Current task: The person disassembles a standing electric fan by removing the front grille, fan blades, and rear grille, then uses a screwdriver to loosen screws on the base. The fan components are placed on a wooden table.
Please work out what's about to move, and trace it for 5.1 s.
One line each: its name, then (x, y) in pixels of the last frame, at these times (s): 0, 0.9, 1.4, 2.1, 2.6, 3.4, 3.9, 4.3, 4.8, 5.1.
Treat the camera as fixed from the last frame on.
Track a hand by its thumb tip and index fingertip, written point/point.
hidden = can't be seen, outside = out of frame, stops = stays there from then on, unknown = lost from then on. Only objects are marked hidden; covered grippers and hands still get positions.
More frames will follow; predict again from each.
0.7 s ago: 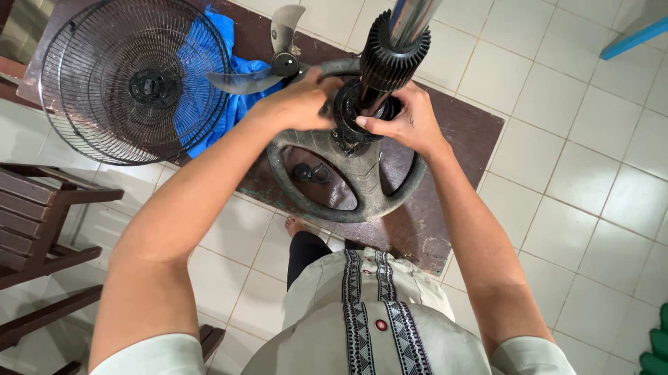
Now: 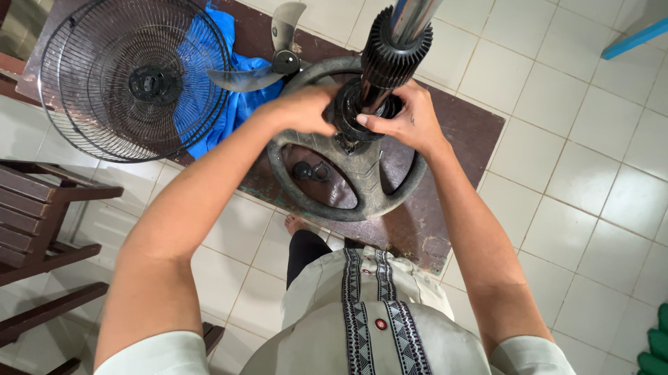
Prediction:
screwdriver with a clear handle: hidden (293, 107) (294, 148) (295, 156) (295, 160) hidden hidden (287, 161) (289, 155) (292, 156)
left hand: (333, 131)/(346, 97) (289, 76)/(279, 80) (336, 133)/(341, 130) (338, 138)/(339, 133) (335, 134)/(333, 133) (327, 148)/(334, 141) (326, 149)/(333, 133) (331, 142)/(337, 135) (334, 139)/(339, 135) (337, 139)/(337, 132)
right hand: (364, 120)/(371, 98) (364, 121)/(371, 96) (363, 127)/(372, 111) (363, 126)/(368, 96) (362, 125)/(368, 96) (363, 127)/(368, 98) (363, 126)/(371, 107) (363, 128)/(368, 100) (360, 129)/(365, 98) (358, 130)/(365, 111)

